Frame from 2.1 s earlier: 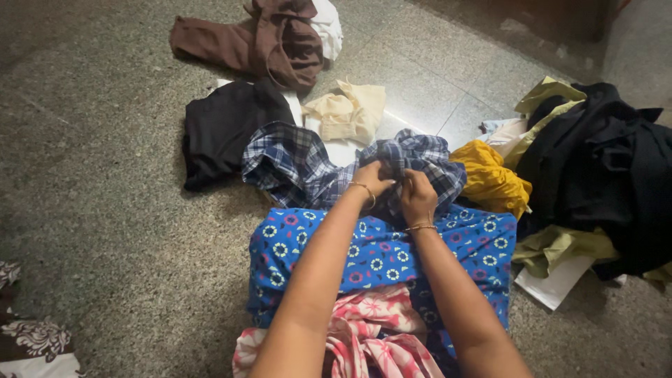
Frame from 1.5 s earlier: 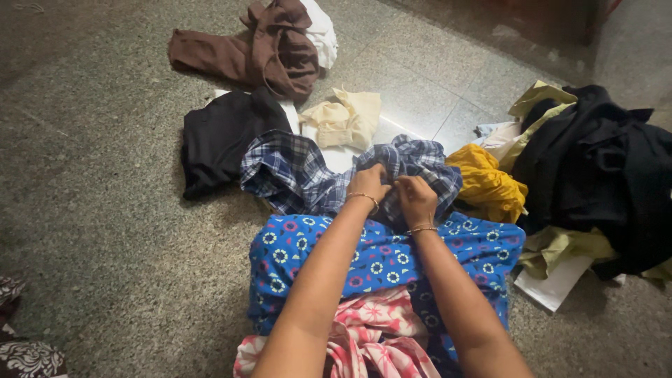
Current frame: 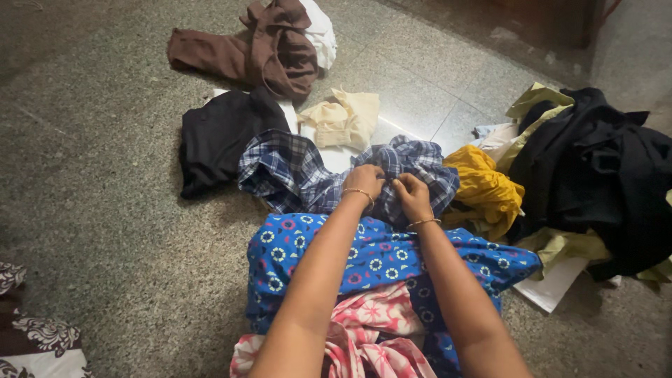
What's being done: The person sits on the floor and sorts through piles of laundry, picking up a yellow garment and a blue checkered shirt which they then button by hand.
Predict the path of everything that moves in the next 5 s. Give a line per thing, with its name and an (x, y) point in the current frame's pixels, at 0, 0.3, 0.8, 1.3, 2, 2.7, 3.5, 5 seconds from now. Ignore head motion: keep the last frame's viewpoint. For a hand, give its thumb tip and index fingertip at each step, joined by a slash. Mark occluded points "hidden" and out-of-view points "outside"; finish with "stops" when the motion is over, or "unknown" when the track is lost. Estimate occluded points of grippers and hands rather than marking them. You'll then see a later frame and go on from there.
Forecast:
left hand: (384, 181)/(382, 174) (396, 185)/(400, 181) (352, 150)/(347, 145) (383, 192)/(385, 185) (385, 193)/(387, 186) (384, 190)/(385, 185) (386, 188)/(382, 173) (375, 146)/(385, 153)
right hand: (395, 182)/(396, 182) (403, 178)/(404, 177) (442, 174)/(441, 173) (403, 185)/(406, 180) (391, 189)/(395, 188) (392, 188)/(391, 186) (388, 190)/(394, 183) (421, 173)/(422, 162)

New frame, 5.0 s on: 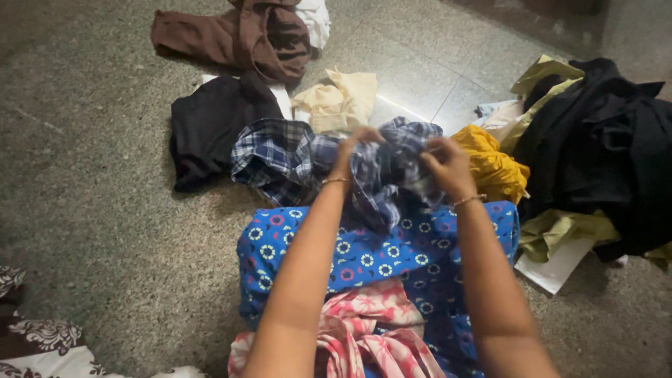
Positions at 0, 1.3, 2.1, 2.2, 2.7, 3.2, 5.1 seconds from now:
blue checkered shirt: (355, 170) (351, 180) (354, 177) (349, 180) (351, 172) (394, 161) (577, 160)
left hand: (372, 134)/(382, 140) (364, 166)/(355, 158) (362, 142)/(355, 135) (380, 147)/(370, 137) (334, 122)/(353, 116) (396, 191)/(394, 164) (368, 175)/(352, 128)
right hand: (420, 160)/(421, 149) (369, 176)/(371, 170) (389, 153)/(380, 118) (381, 163)/(374, 129) (364, 137)/(343, 115) (453, 54)/(459, 38) (644, 43)/outside

